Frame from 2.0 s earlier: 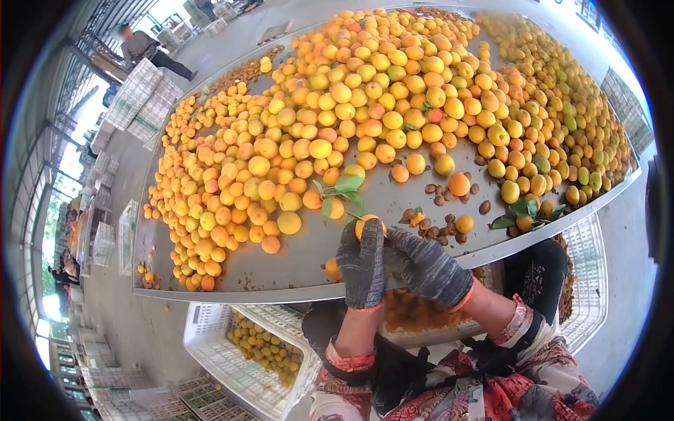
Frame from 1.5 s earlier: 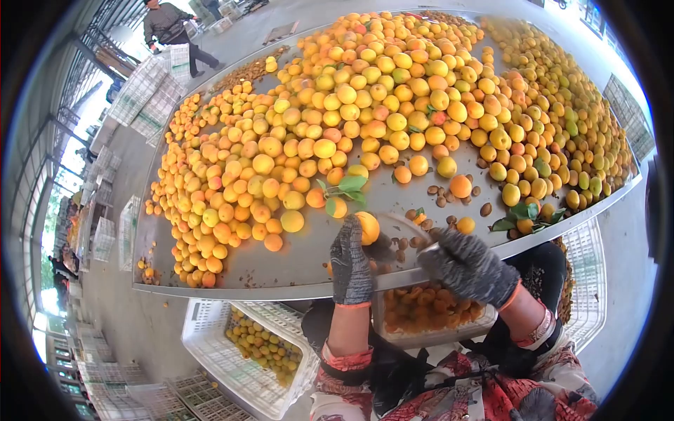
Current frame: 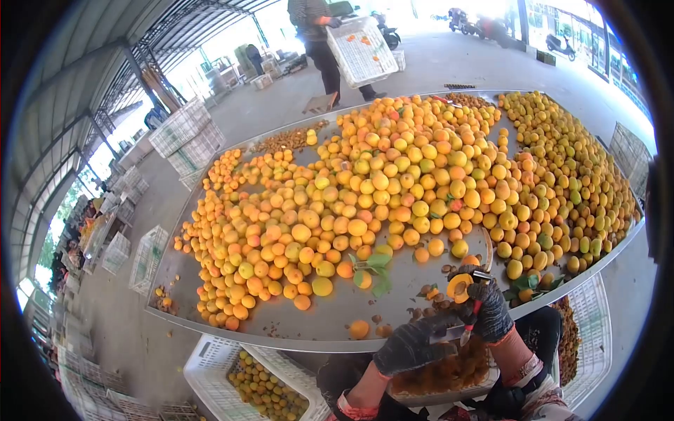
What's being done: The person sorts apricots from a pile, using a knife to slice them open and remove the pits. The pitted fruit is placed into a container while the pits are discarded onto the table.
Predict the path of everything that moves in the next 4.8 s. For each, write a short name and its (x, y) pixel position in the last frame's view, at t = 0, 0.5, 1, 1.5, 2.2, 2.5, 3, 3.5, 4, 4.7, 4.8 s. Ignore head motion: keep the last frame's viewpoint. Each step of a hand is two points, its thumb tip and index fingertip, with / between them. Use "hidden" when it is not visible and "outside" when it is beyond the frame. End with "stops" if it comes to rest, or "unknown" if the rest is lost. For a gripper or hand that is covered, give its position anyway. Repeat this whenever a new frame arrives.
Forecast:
curved knife with red handle: (480, 280) (456, 286) (441, 290) (479, 249) (455, 254) (440, 279) (453, 244) (453, 245) (425, 267) (425, 267) (402, 297)
orange apricot: (459, 287) (430, 293) (412, 293) (399, 303) (411, 306) hidden hidden hidden hidden (398, 296) (398, 297)
left hand: (451, 344)/(452, 314) (430, 309)/(418, 286) (413, 305)/(404, 284) (376, 292)/(397, 284) (399, 299)/(409, 293) (413, 310)/(406, 292) (415, 305)/(409, 286) (413, 295)/(413, 285) (423, 294)/(419, 283) (376, 287)/(396, 283) (385, 289)/(397, 284)
right hand: (478, 289)/(462, 273) (445, 296)/(438, 282) (430, 299)/(425, 287) (462, 251)/(456, 238) (441, 259)/(431, 247) (426, 282)/(423, 265) (436, 250)/(435, 234) (441, 244)/(437, 236) (420, 263)/(416, 256) (423, 277)/(419, 265) (395, 306)/(393, 295)

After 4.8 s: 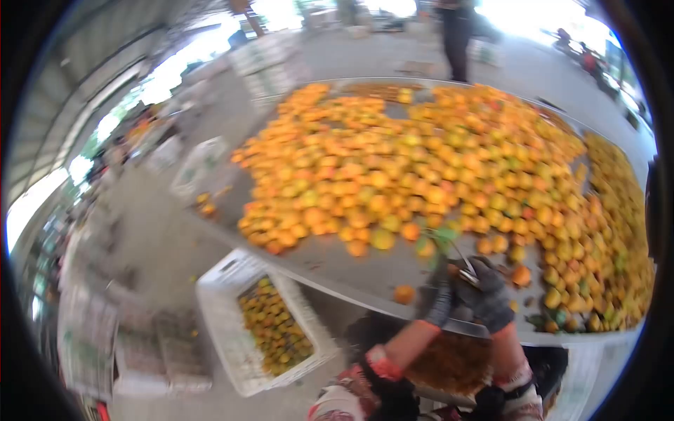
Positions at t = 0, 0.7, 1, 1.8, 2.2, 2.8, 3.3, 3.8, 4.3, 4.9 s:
curved knife with red handle: (469, 276) (490, 259) (496, 268) (479, 293) (473, 274) (409, 288) (467, 262) (466, 278) (448, 302) (457, 293)
orange apricot: (403, 295) (403, 295) (403, 295) (403, 295) (403, 295) (400, 293) (442, 272) (419, 277) (426, 282) (437, 285)
left hand: (447, 264)/(458, 263) (440, 280)/(447, 270) (471, 341)/(475, 330) (467, 353)/(470, 344) (468, 360)/(476, 345) (460, 365)/(469, 356) (415, 288)/(425, 282) (407, 283)/(422, 269) (414, 285)/(427, 274) (440, 296)/(443, 279)
right hand: (459, 282)/(462, 270) (495, 260)/(489, 253) (488, 272)/(489, 261) (477, 297)/(481, 291) (464, 286)/(466, 272) (406, 302)/(405, 281) (447, 283)/(453, 265) (463, 302)/(467, 276) (446, 326)/(450, 303) (454, 322)/(456, 297)

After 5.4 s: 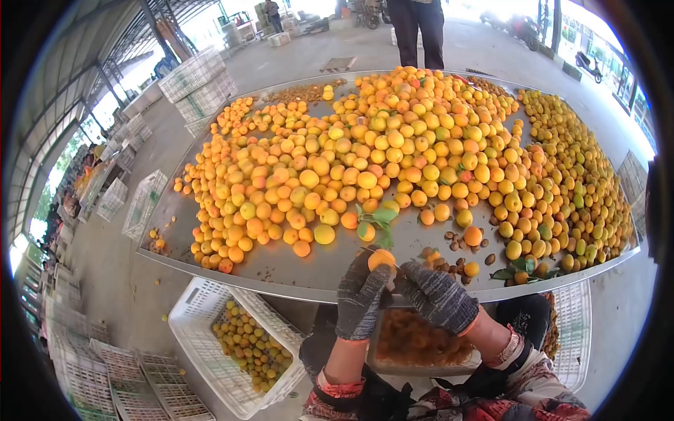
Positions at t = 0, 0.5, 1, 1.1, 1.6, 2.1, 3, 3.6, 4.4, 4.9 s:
curved knife with red handle: (398, 269) (397, 269) (414, 262) (409, 264) (403, 269) (443, 253) (448, 291) (473, 255) (433, 246) (439, 236)
orange apricot: (382, 262) (383, 264) (394, 273) (394, 276) (399, 279) (409, 270) (392, 268) (400, 272) (406, 279) (409, 282)
left hand: (383, 266)/(382, 253) (388, 269)/(385, 257) (381, 267)/(391, 262) (383, 271)/(395, 265) (380, 267)/(395, 266) (387, 270)/(402, 260) (376, 258)/(394, 253) (384, 257)/(403, 259) (417, 283)/(409, 267) (396, 263)/(406, 267)
right hand: (409, 295)/(399, 273) (406, 288)/(397, 271) (410, 293)/(410, 250) (404, 293)/(402, 255) (394, 295)/(400, 262) (422, 276)/(425, 257) (438, 314)/(440, 283) (456, 264)/(454, 252) (431, 241)/(424, 230) (439, 217)/(437, 218)

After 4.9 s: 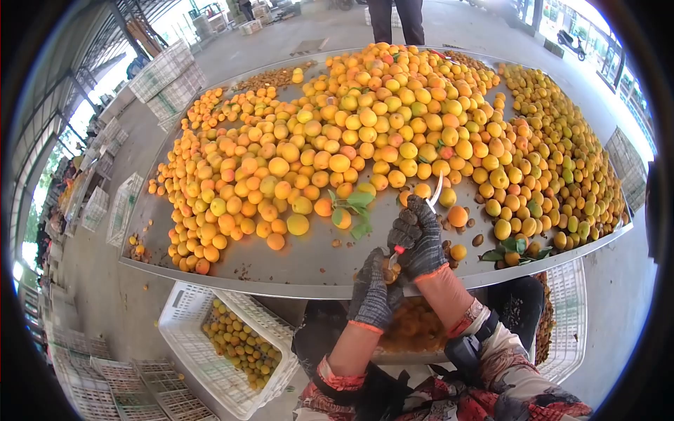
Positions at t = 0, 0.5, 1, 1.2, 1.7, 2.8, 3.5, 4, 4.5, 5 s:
curved knife with red handle: (419, 221) (387, 265) (399, 246) (406, 251) (469, 216) (436, 228) (420, 248) (424, 252) (421, 258) (414, 259)
orange apricot: (391, 270) (387, 268) (388, 250) (402, 271) (435, 326) hidden hidden hidden hidden hidden
reddish orange apricot: (457, 217) (457, 217) (457, 217) (457, 217) (461, 215) (390, 247) (394, 242) (386, 244) (390, 250) (399, 253)
left hand: (374, 252)/(387, 254) (363, 249)/(380, 248) (375, 250)/(386, 243) (391, 257)/(391, 244) (432, 313)/(436, 297) (378, 245)/(386, 231) (391, 251)/(377, 223) (389, 255)/(379, 230) (391, 262)/(384, 234) (402, 265)/(394, 240)
right hand: (418, 200)/(416, 201) (388, 269)/(390, 243) (396, 257)/(400, 242) (400, 260)/(406, 249) (459, 234)/(464, 217) (445, 230)/(427, 224) (429, 269)/(426, 241) (429, 272)/(423, 247) (428, 280)/(424, 257) (426, 291)/(417, 264)

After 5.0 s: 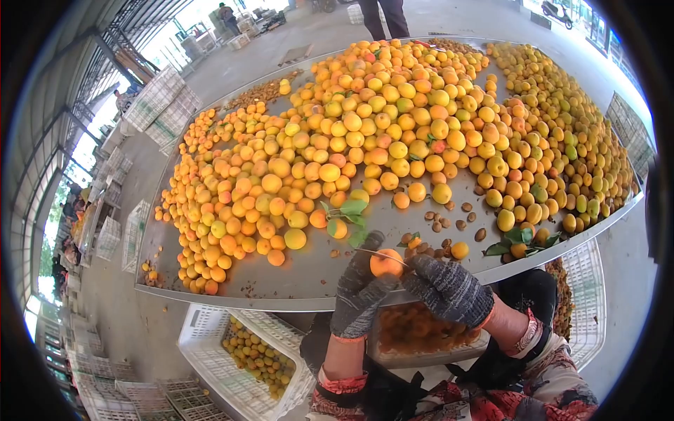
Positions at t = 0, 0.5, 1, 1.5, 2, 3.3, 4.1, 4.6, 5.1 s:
curved knife with red handle: (405, 266) (404, 261) (407, 261) (399, 257) (408, 255) (395, 261) (417, 248) (433, 241) (441, 251)
reddish orange apricot: (386, 263) (378, 248) (391, 255) (385, 249) (388, 249) (383, 250) (412, 265) (394, 259) (385, 263)
left hand: (391, 276)/(382, 249) (363, 252)/(382, 245) (392, 259)/(390, 246) (382, 252)/(387, 247) (379, 251)/(378, 242) (371, 249)/(380, 250) (397, 265)/(402, 257) (359, 248)/(381, 240) (366, 249)/(387, 246)
right hand: (421, 298)/(408, 272) (411, 288)/(401, 261) (419, 284)/(406, 269) (410, 283)/(400, 268) (421, 286)/(405, 267) (404, 284)/(400, 270) (409, 288)/(407, 246) (429, 271)/(420, 241) (434, 282)/(427, 256)

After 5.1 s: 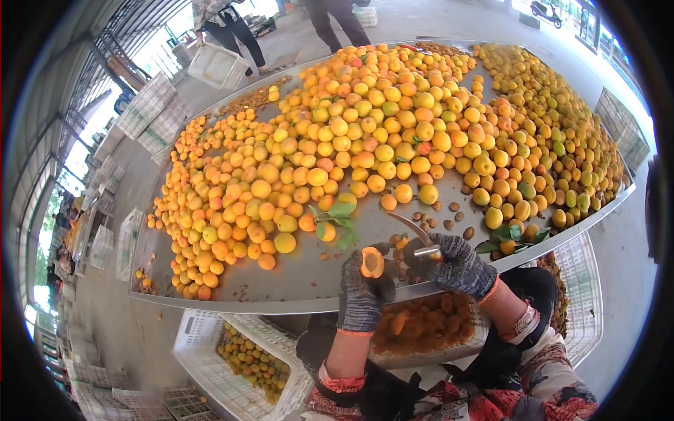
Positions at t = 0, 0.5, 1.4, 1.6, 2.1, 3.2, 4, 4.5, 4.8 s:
curved knife with red handle: (427, 249) (396, 255) (406, 258) (426, 236) (404, 190) (387, 250) (389, 251) (386, 260) (386, 264)
reddish orange apricot: (372, 263) hidden hidden (394, 268) hidden hidden hidden hidden hidden
yellow-orange apricot: (403, 194) (403, 194) (403, 194) (403, 194) (400, 192) (353, 252) (343, 254) (354, 260) (356, 264)
left hand: (354, 250)/(374, 247) (377, 254)/(391, 250) (393, 263)/(389, 251) (396, 271)/(393, 258) (417, 292)/(418, 276) (345, 259)/(348, 238) (347, 263)/(339, 235) (361, 271)/(353, 241) (363, 274)/(354, 244)
right hand: (420, 280)/(413, 255) (397, 278)/(395, 248) (407, 277)/(403, 247) (420, 257)/(418, 237) (406, 201)/(404, 184) (402, 269)/(394, 248) (402, 273)/(390, 246) (401, 277)/(392, 260) (402, 281)/(392, 262)

